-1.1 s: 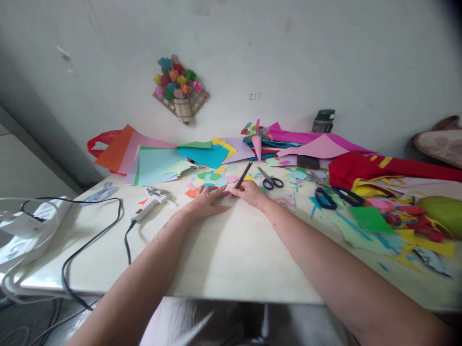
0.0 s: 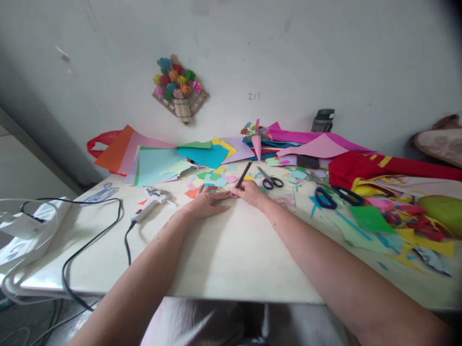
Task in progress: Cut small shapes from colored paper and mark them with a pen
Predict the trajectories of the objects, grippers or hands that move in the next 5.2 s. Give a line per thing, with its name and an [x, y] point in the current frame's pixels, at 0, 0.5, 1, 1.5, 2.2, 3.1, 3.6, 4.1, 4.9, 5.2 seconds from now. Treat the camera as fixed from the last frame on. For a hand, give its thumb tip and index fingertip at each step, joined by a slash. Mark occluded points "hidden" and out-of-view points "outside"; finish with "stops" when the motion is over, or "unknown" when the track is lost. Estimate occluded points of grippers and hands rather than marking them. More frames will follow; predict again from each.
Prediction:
left hand: [227, 209]/[232, 196] [227, 209]/[232, 196] [228, 209]/[232, 196] [228, 209]/[232, 196] [227, 208]/[232, 195] [227, 209]/[227, 181] stops

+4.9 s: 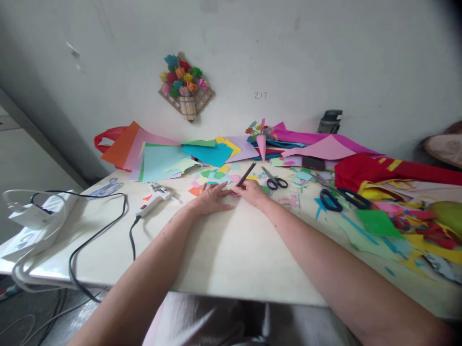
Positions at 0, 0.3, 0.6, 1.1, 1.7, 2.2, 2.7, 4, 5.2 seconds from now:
right hand: [232, 188]/[232, 189] [231, 188]/[232, 190] [232, 188]/[233, 191] [232, 188]/[233, 190] [231, 186]/[232, 188] [230, 185]/[232, 189] [229, 185]/[231, 186] [230, 185]/[231, 187] [236, 176]/[236, 180]

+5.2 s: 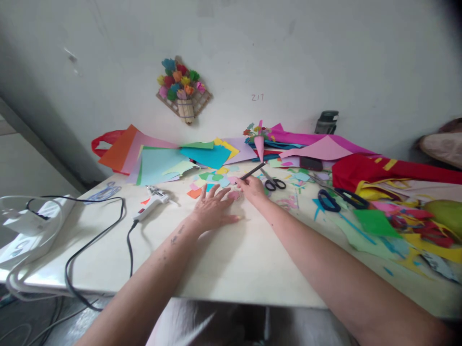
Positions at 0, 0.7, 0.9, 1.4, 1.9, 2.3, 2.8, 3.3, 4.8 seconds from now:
black pen: [252, 172] [247, 174] [246, 175] [246, 173] [247, 173] [247, 174] [247, 176] [246, 183] [273, 174]
pink paper cutout: [235, 195] [236, 194] [236, 194] [236, 194] [237, 194] [237, 194] [235, 191] [234, 189] [244, 187]
left hand: [239, 219]/[236, 197] [238, 218]/[239, 198] [238, 218]/[238, 198] [239, 218]/[238, 199] [239, 218]/[238, 199] [238, 218]/[237, 199] [232, 196]/[231, 189] [231, 191]/[223, 190] [227, 183]/[224, 188]
right hand: [235, 178]/[235, 182] [231, 185]/[234, 187] [231, 185]/[234, 187] [231, 184]/[234, 187] [233, 183]/[235, 186] [234, 182]/[235, 185] [236, 180]/[235, 181] [239, 182]/[234, 180] [252, 173]/[254, 177]

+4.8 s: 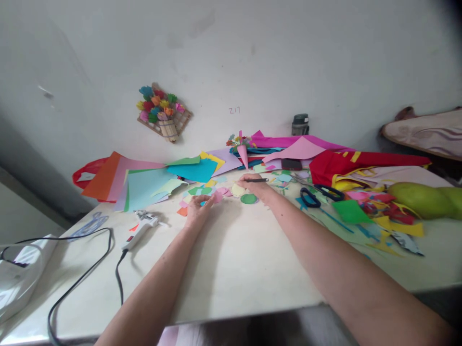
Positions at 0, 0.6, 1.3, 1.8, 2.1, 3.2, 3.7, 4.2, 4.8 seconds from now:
black pen: [256, 181] [256, 183] [267, 173] [278, 167] [281, 166] [256, 186] [249, 191] [242, 196] [241, 197]
pink paper cutout: [217, 199] [217, 199] [217, 199] [217, 199] [217, 199] [212, 191] [217, 191] [225, 203] [222, 200]
pale yellow paper circle: [238, 190] [245, 192] [246, 200] stops
left hand: [214, 197]/[213, 201] [216, 200]/[217, 205] [219, 200]/[218, 207] [219, 201]/[220, 207] [219, 202]/[220, 206] [211, 191]/[211, 194] [218, 185]/[216, 188] [226, 203]/[226, 207] [223, 200]/[224, 203]
right hand: [237, 183]/[239, 186] [244, 186]/[246, 189] [255, 169]/[253, 170] [266, 159]/[263, 161] [271, 157]/[267, 160] [250, 180]/[248, 179] [241, 184]/[244, 183] [241, 190]/[238, 189] [244, 190]/[238, 191]

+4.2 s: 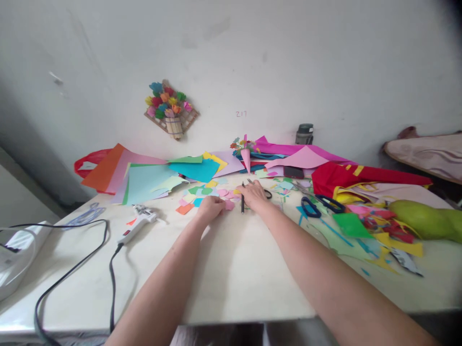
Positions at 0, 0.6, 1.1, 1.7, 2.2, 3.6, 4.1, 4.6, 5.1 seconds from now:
black pen: [243, 199] [242, 200] [239, 201] [245, 187] [247, 194] stops
pink paper cutout: [228, 205] [226, 201] [226, 193] [226, 191] [226, 194] [225, 198] [225, 198] [225, 199] [224, 202]
left hand: [226, 205]/[225, 209] [224, 202]/[224, 205] [224, 194]/[223, 196] [223, 192]/[224, 193] [225, 193]/[226, 193] [226, 194]/[223, 202] [227, 194]/[224, 202] [217, 188]/[221, 198] [225, 201]/[219, 205]
right hand: [242, 194]/[239, 192] [244, 193]/[238, 193] [234, 192]/[230, 190] [231, 181]/[234, 192] [228, 188]/[230, 195] [227, 192]/[232, 199] [229, 191]/[233, 198] [226, 197]/[232, 201] [230, 193]/[232, 199]

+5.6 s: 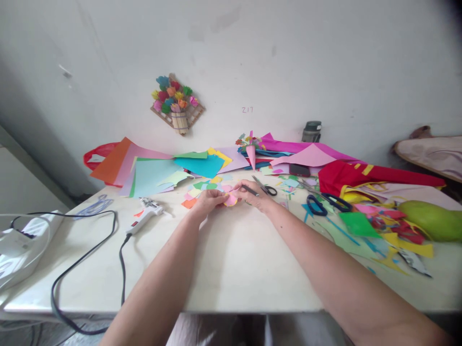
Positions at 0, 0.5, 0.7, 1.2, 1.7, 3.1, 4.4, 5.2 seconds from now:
black pen: [249, 190] [247, 193] [246, 193] [247, 193] [245, 194] hidden [252, 189] [247, 181]

